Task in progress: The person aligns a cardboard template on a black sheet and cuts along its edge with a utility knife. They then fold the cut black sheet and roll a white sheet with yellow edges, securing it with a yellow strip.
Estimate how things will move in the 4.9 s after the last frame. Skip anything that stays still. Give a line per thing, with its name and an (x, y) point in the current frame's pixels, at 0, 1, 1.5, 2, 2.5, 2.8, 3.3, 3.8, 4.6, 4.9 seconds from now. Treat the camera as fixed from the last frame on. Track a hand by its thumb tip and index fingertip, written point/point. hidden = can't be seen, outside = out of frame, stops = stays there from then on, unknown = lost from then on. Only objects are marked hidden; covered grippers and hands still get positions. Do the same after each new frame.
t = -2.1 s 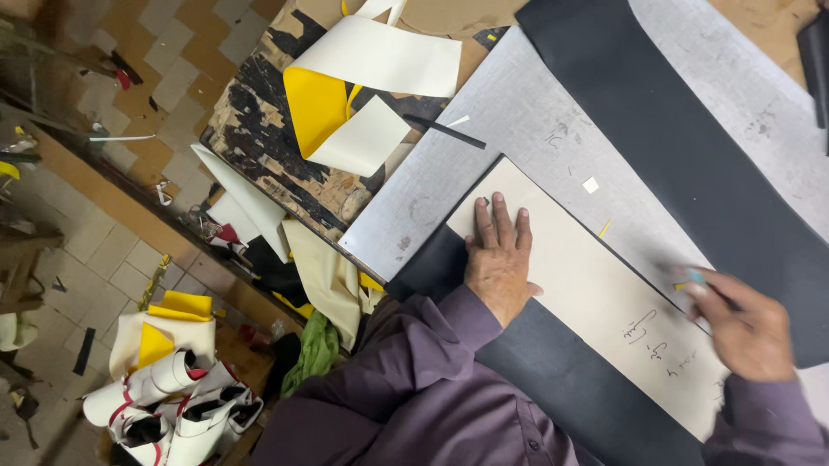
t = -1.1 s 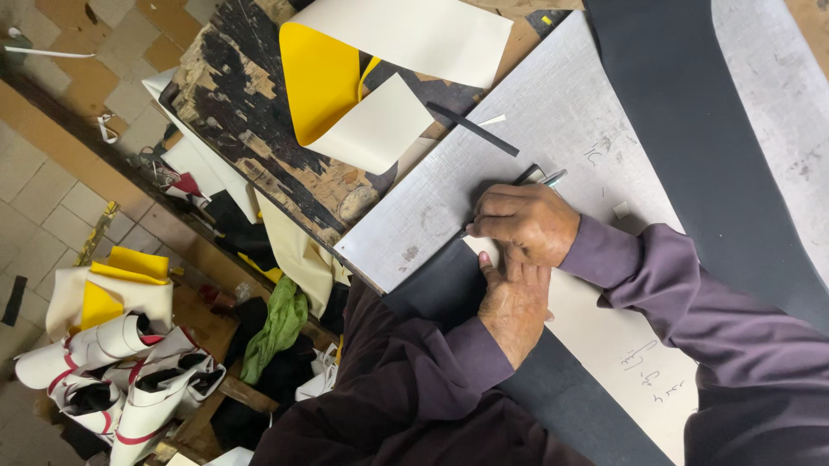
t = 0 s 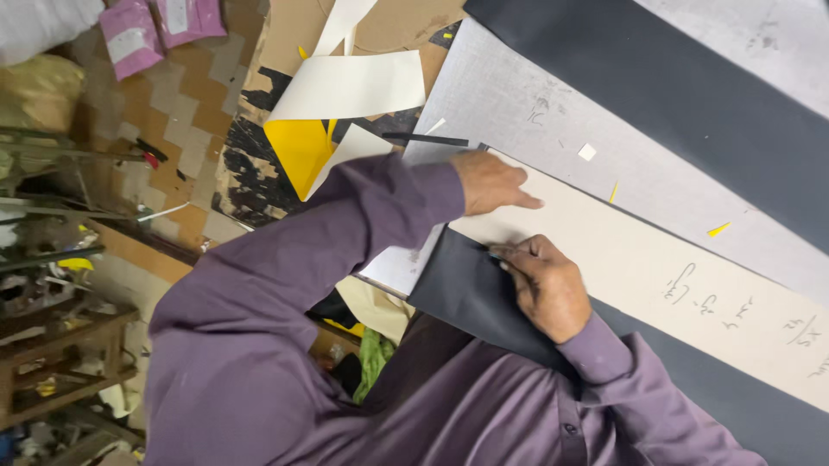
teal utility knife: hidden (731, 428) outside outside outside outside outside stops
long cardboard template with handwriting: (648, 274) (650, 322) (640, 321) (681, 377) (728, 397) (717, 363) stops
left hand: (511, 197)/(537, 202) (564, 262)/(613, 274) (821, 406)/outside outside outside outside outside (818, 10)/outside outside unknown
right hand: (509, 258)/(498, 246) (716, 427)/(711, 397) outside outside outside outside outside outside outside outside

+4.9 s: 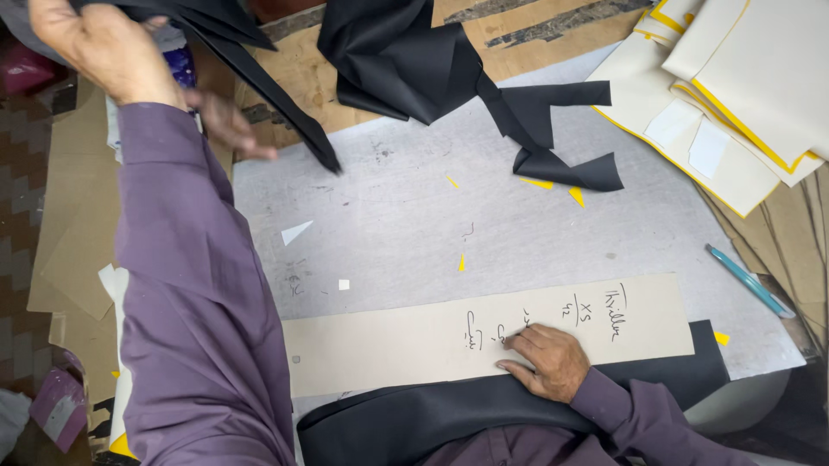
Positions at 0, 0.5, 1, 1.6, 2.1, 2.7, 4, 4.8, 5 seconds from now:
long cardboard template with handwriting: (479, 337) (479, 337) (480, 334) (517, 339) outside outside hidden hidden hidden
large black sheet: (492, 408) (492, 408) (518, 407) (469, 379) (504, 401) (561, 437) (629, 380) (649, 299) (625, 256)
right hand: (502, 364)/(511, 346) (502, 363)/(509, 325) (511, 365)/(510, 286) outside outside outside (785, 342)/(799, 339) (782, 115)/(801, 112) (615, 95)/(647, 59)

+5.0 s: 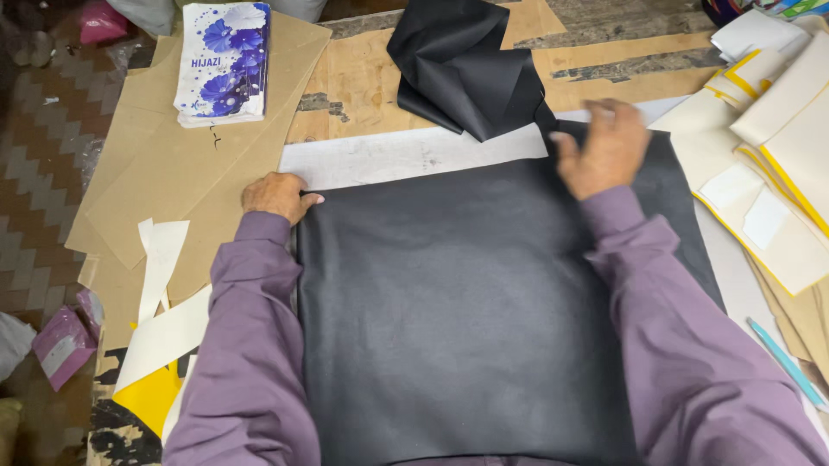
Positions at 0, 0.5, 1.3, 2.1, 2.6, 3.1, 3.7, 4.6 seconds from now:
large black sheet: (479, 311) (507, 435) (507, 435) (452, 306) (451, 320) (470, 397) (470, 397) (488, 455)
irregular black offcut: (466, 75) (396, 197) (538, 440) (488, 396) (526, 409) (629, 374) (561, 341) (533, 352)
left hand: (329, 192)/(308, 182) (377, 304)/(309, 261) (317, 452)/(344, 416) (370, 327)/(347, 295) (308, 407)/(279, 376) (442, 437)/(444, 383) outside outside
right hand: (550, 132)/(584, 97) (408, 374)/(380, 362) outside (523, 218)/(528, 215) outside outside outside/(611, 431) outside

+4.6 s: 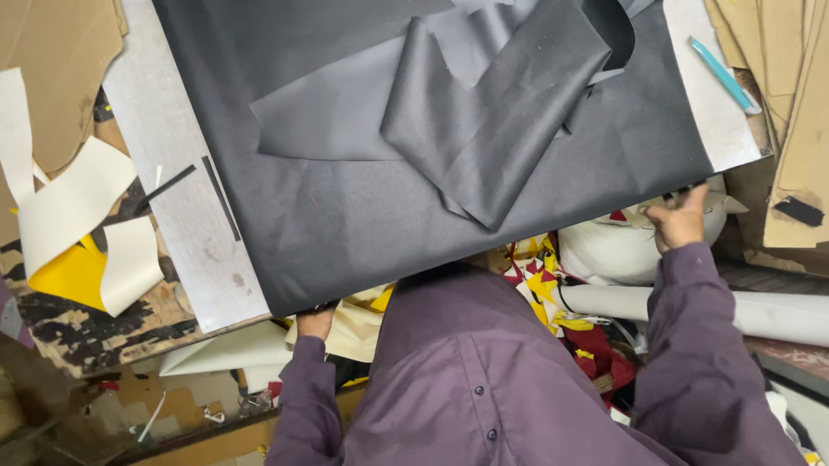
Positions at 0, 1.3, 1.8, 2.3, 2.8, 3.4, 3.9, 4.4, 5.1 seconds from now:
large black sheet: (440, 194) (459, 151) (467, 121) (485, 159) (460, 56) (446, 70) (457, 24) (320, 50) (509, 41)
left hand: (348, 286)/(327, 276) (147, 16)/outside (316, 324)/(241, 333) (332, 358)/(328, 349) (163, 23)/outside (418, 84)/(399, 13) (467, 88)/(454, 37) (461, 115)/(450, 75) (428, 225)/(427, 189)
right hand: (646, 205)/(682, 168) outside (684, 195)/(762, 172) (694, 226)/(697, 183) outside (610, 141)/(634, 143) outside (341, 149)/(319, 65) (620, 129)/(620, 32)

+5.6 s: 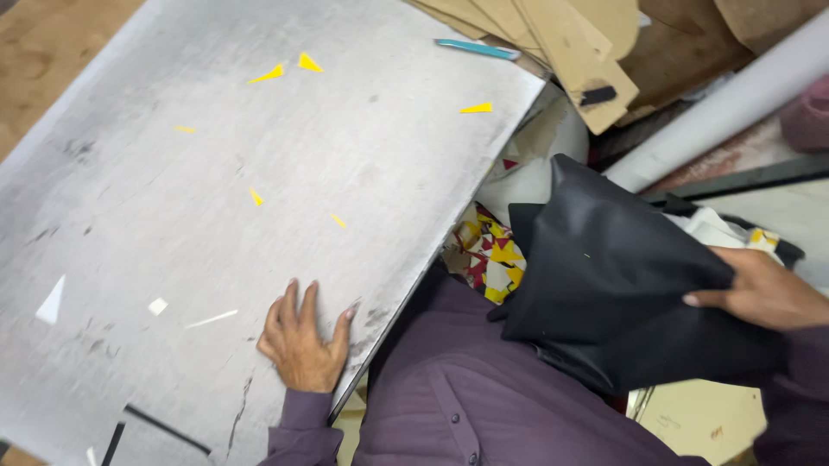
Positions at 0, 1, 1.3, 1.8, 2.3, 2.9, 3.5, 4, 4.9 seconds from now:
large black sheet: (628, 285) (589, 106) hidden hidden hidden hidden hidden hidden hidden
stack of white sheets with yellow edges: outside outside outside outside outside outside outside outside (211, 117)
left hand: (350, 313)/(314, 285) (353, 265)/(290, 266) (282, 289)/(219, 293) (248, 305)/(224, 291) (347, 164)/(320, 127) outside outside (51, 42)/outside (156, 78)/(101, 66)
right hand: (687, 300)/(682, 271) (521, 219)/(511, 219) (322, 54)/outside (325, 85)/(311, 98) outside outside outside (181, 165)/(157, 108) (379, 197)/(375, 190)

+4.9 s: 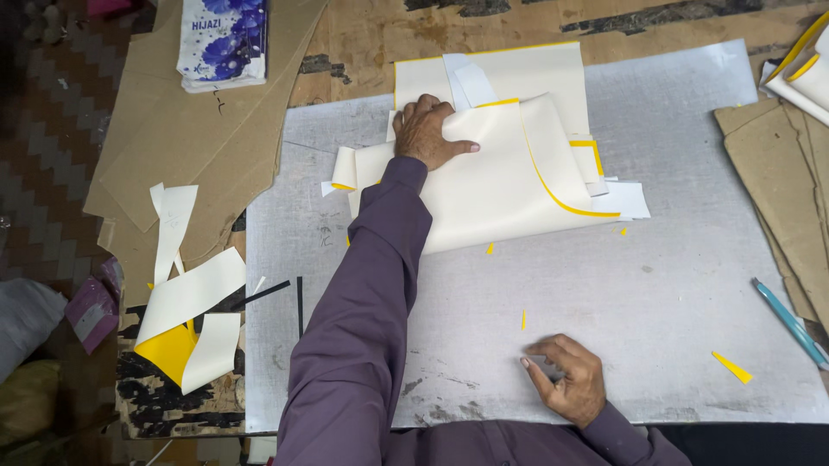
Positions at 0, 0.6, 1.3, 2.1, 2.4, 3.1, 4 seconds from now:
stack of white sheets with yellow edges: (479, 168) (464, 160) (476, 177) (488, 213) (499, 261) (526, 248) (503, 244)
small curved bluish-white piece: (466, 82) (466, 82) (466, 82) (466, 82) (466, 82) (463, 192) (507, 290)
left hand: (479, 147)/(458, 113) (461, 132)/(461, 120) (509, 409)/(508, 396) (435, 269)/(444, 259) (448, 331)/(461, 329) (460, 400)/(439, 375) (515, 430)/(499, 375)
right hand: (528, 358)/(531, 351) (517, 360)/(521, 354) (559, 303)/(560, 263) (529, 267)/(485, 237) (535, 337)/(495, 296) (519, 208)/(500, 207) (539, 316)/(544, 303)

